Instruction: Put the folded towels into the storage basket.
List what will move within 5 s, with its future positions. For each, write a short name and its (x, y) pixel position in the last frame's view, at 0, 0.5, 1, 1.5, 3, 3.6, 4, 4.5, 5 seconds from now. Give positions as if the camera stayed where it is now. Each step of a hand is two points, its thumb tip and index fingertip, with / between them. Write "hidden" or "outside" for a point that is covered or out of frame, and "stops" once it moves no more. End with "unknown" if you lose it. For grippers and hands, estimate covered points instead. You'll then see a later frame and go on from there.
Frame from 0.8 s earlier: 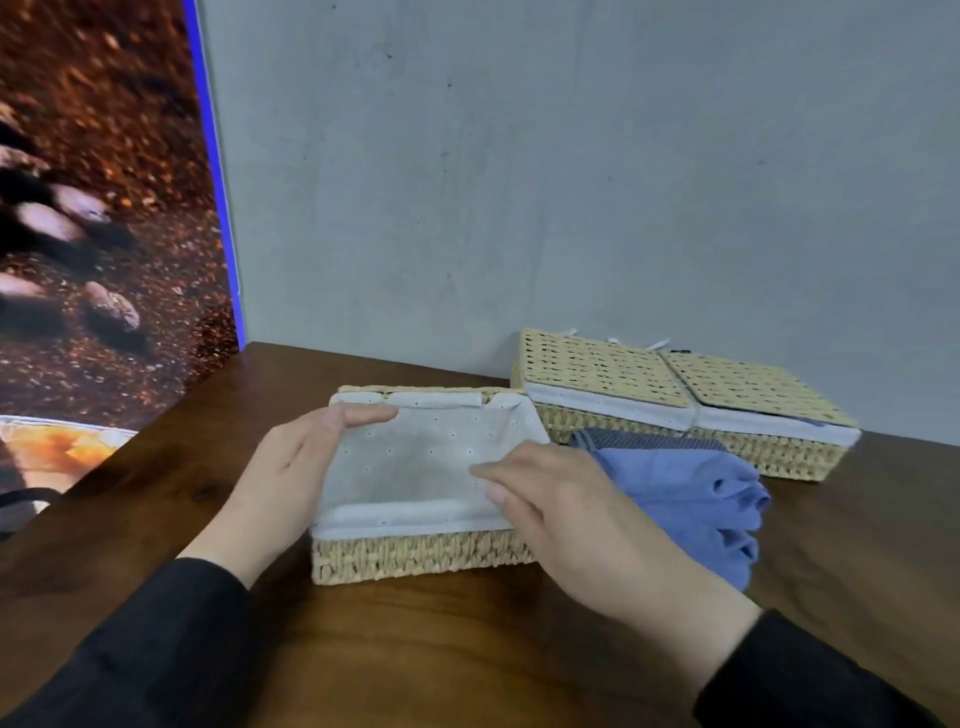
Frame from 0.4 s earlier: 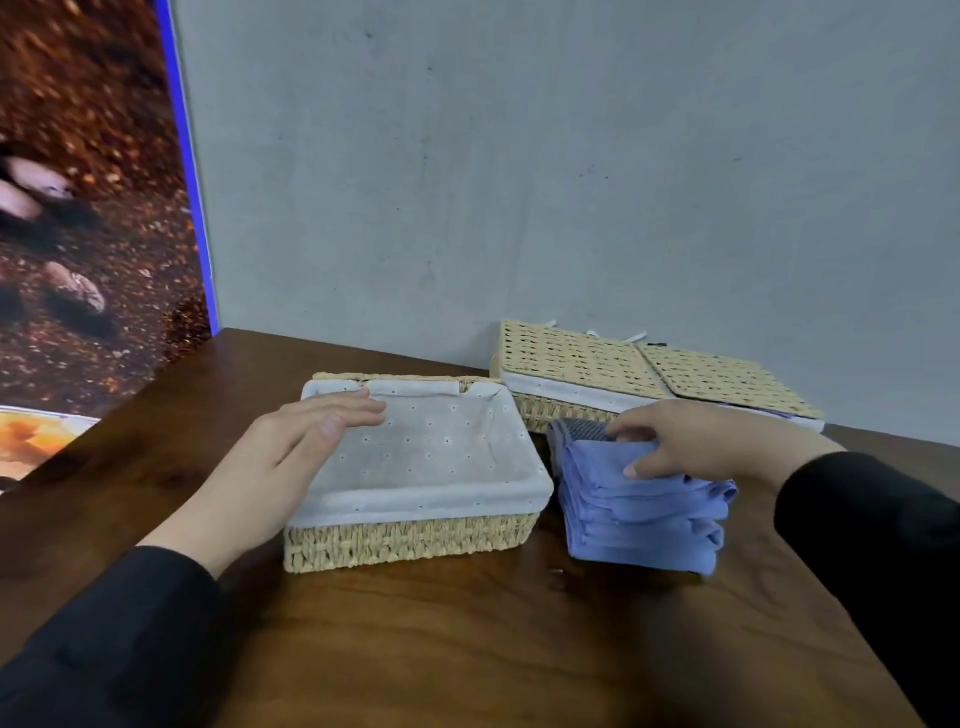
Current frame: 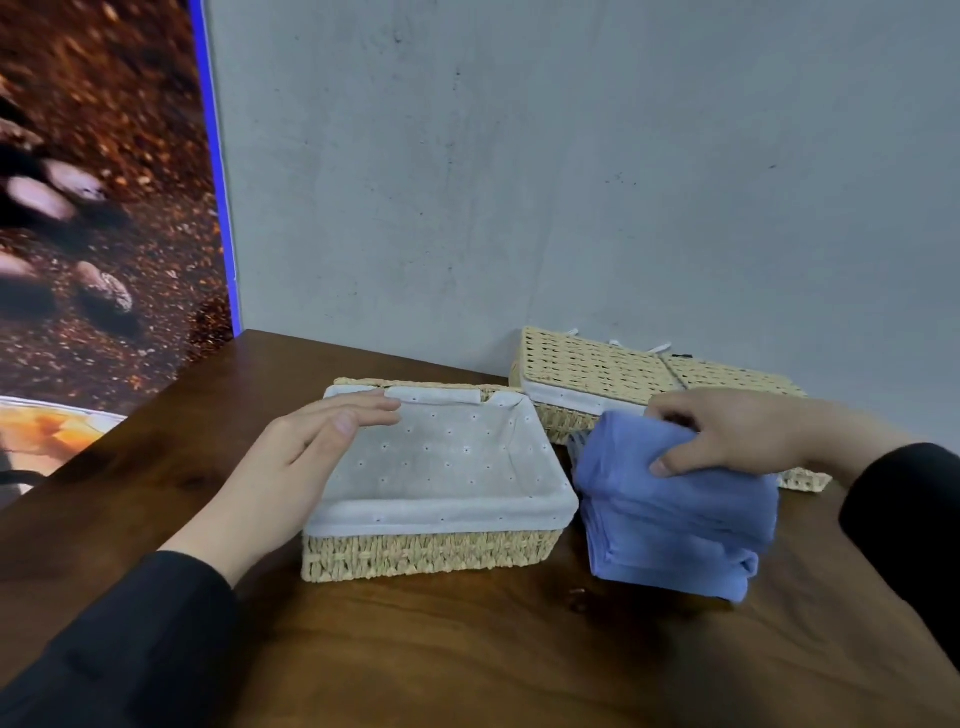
folded blue towel: (678, 480) (424, 394) (375, 455) (374, 463) hidden (388, 463) stops
folded blue towel: (667, 563) (667, 563) (667, 563) (667, 563) (704, 504) (478, 432) (476, 443) (479, 459) (477, 466)
left hand: (349, 403)/(400, 411) (302, 371)/(333, 356) (323, 379)/(355, 362) (329, 384)/(361, 376) (496, 469)/(496, 458) (387, 431)/(399, 445) (388, 426)/(398, 451) (394, 434)/(381, 476) (421, 448)/(411, 438)
right hand: (648, 472)/(669, 455) (437, 362)/(423, 381) (383, 418)/(427, 413) (389, 500)/(363, 446) (683, 480)/(683, 447) (463, 415)/(471, 414) (457, 426)/(461, 388) (472, 483)/(468, 453) (497, 423)/(487, 408)

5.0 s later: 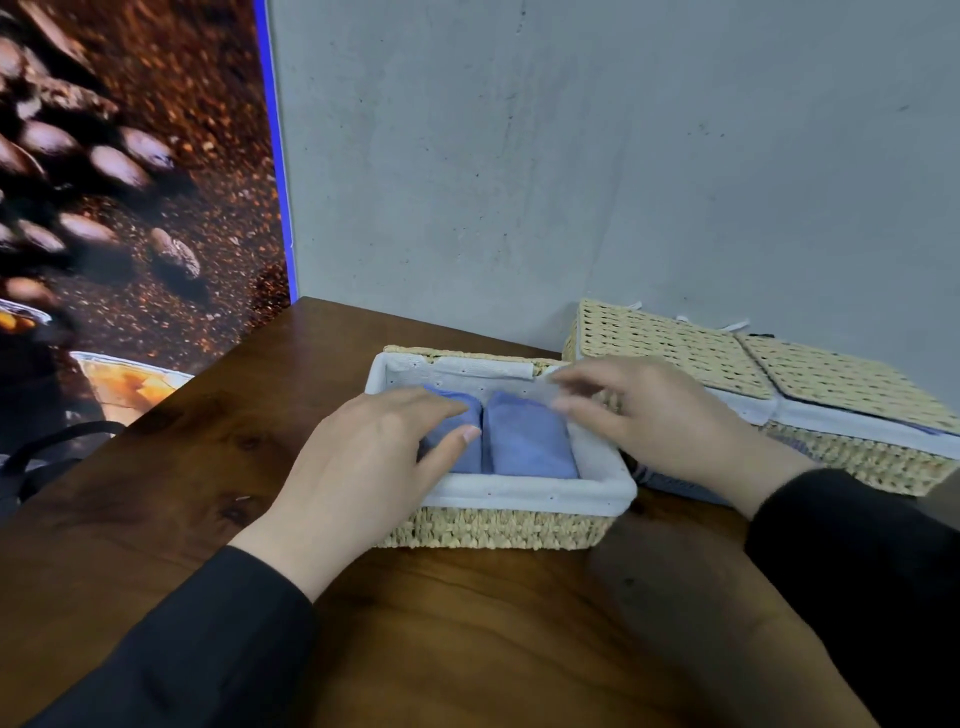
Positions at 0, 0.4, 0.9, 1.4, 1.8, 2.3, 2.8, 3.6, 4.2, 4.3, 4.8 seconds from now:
woven basket with white liner and hinged lid: (495, 453) (495, 453) (495, 453) (495, 453) (495, 453) (495, 453) (495, 453) (495, 453) (461, 441) (459, 436) (456, 456)
folded dark gray striped towel: (705, 477) (749, 478) (789, 531) (793, 533) (840, 497) (805, 369) (496, 419) (470, 420) (470, 420) (470, 420) hidden
left hand: (473, 424)/(462, 412) (755, 570)/(747, 527) (719, 499)/(696, 463) (736, 508)/(674, 451) (773, 462)/(705, 430) (683, 316)/(649, 309) (440, 388)/(437, 364) (373, 316)/(380, 321) (382, 300)/(400, 297) (365, 241)/(395, 258) (367, 456)/(385, 410)
right hand: (556, 402)/(544, 385) (700, 503)/(701, 438) (796, 501)/(823, 478) (809, 504)/(829, 468) (880, 479)/(911, 430) (878, 349)/(896, 295) (551, 402)/(557, 359) (597, 354)/(576, 373) (557, 304)/(551, 325) (589, 265)/(571, 283) (554, 501)/(534, 438)

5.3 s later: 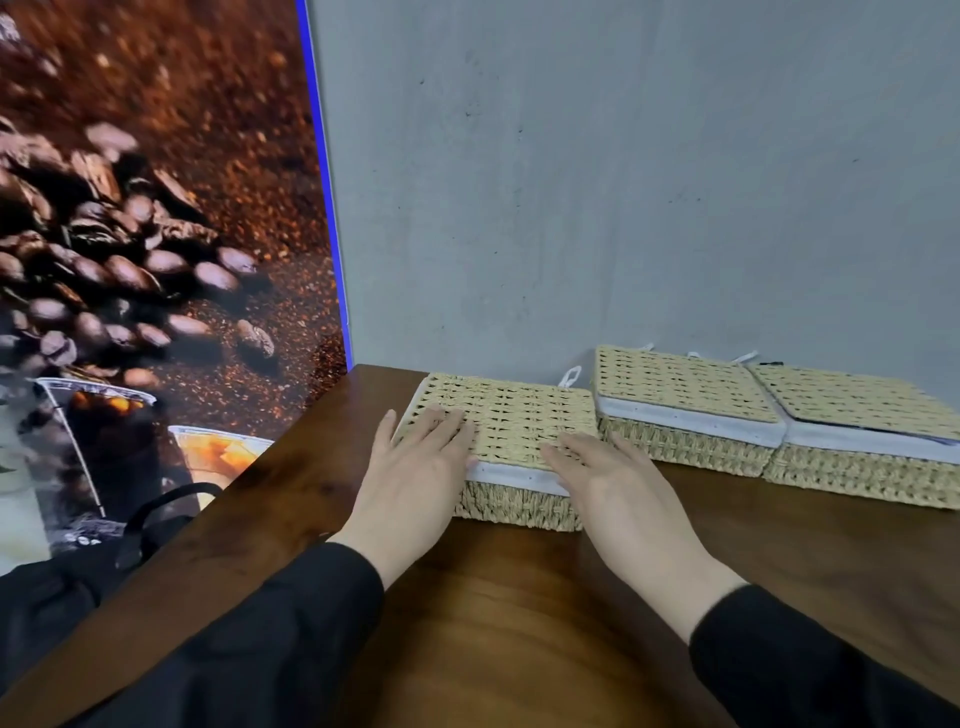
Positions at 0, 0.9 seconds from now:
woven basket with white liner and hinged lid: (506, 447) (529, 368)
left hand: (464, 454)/(468, 422) (522, 392)/(506, 357)
right hand: (587, 498)/(550, 448) (563, 400)/(560, 359)

